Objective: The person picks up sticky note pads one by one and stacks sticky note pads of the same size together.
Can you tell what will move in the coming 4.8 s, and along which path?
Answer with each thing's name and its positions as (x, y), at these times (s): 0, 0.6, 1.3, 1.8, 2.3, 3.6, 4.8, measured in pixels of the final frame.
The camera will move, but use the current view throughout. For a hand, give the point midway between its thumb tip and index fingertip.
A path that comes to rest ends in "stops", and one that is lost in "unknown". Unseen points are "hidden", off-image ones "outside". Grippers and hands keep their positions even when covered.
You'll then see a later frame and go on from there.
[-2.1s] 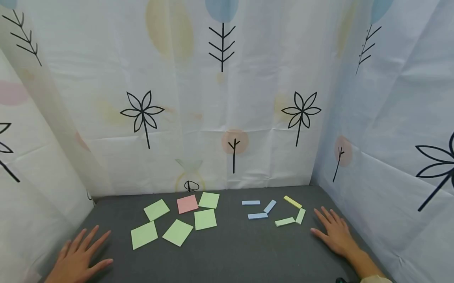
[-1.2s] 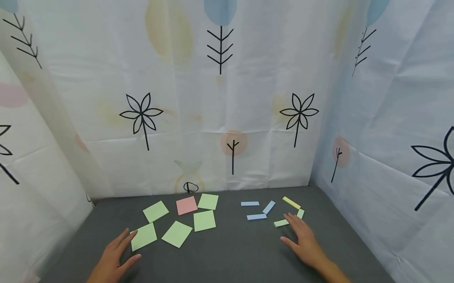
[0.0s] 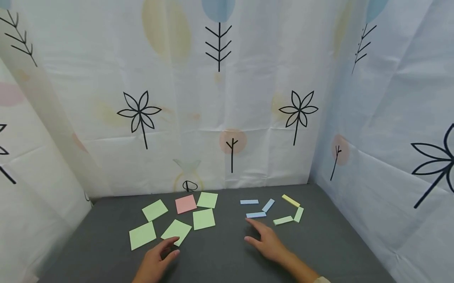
left hand: (178, 245) (198, 241) (203, 228) (204, 223) (204, 224) (200, 226) (201, 228)
right hand: (244, 230) (227, 233) (212, 227) (209, 227) (214, 233) (214, 226) (217, 220)

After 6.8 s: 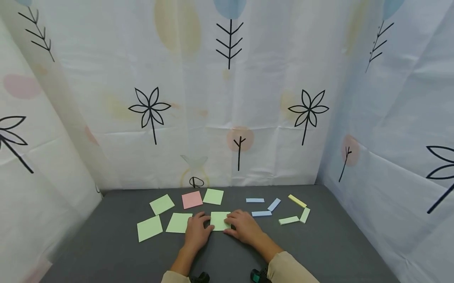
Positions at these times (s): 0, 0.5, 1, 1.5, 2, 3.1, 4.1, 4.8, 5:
left hand: (210, 223) (210, 224) (211, 223) (211, 222) (210, 220) (210, 211) (206, 214) (203, 211) (203, 210)

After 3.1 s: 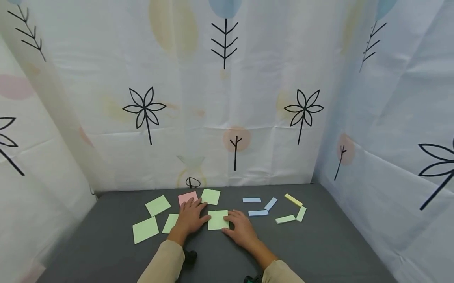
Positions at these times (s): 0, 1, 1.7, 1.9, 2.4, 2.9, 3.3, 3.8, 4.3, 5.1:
left hand: (207, 211) (203, 214) (200, 212) (200, 211) (200, 210) (200, 210) (200, 204) (198, 203) (199, 204) (197, 200)

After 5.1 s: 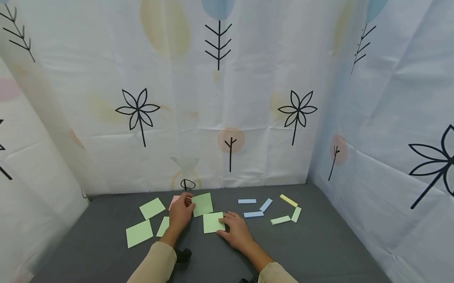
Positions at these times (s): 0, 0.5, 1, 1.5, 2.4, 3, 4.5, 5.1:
green square sticky note pad: (202, 204) (201, 205) (203, 218) (209, 222) (214, 222) stops
left hand: (192, 201) (189, 202) (192, 213) (197, 217) (203, 221) (203, 220) (200, 220) (190, 222)

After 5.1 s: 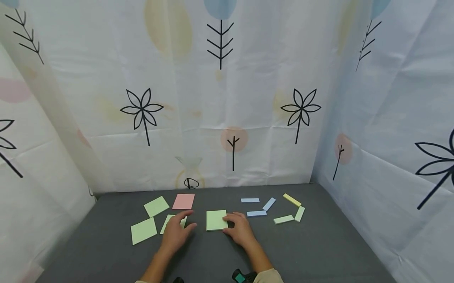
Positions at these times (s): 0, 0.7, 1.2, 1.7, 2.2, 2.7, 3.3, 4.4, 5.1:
green square sticky note pad: (169, 222) (178, 224) (178, 223) (178, 223) (178, 223) (178, 224) (181, 222) (181, 218) (198, 217)
left hand: (192, 220) (181, 231) (179, 231) (179, 230) (178, 231) (173, 228) (177, 226) (172, 216) (189, 214)

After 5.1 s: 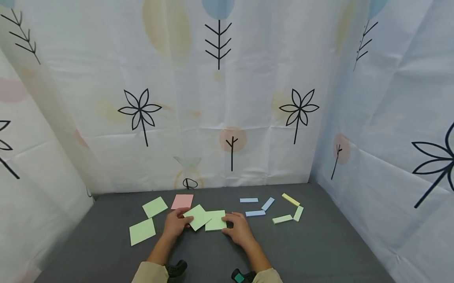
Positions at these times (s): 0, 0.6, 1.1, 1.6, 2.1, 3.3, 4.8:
green square sticky note pad: (197, 217) (205, 217) (211, 218) (216, 220) stops
pink square sticky note pad: (182, 201) (182, 201) (182, 201) (182, 201) (182, 201) (182, 201) (188, 211)
left hand: (188, 215) (195, 214) (201, 215) (206, 215) (206, 216) (194, 209) (187, 223)

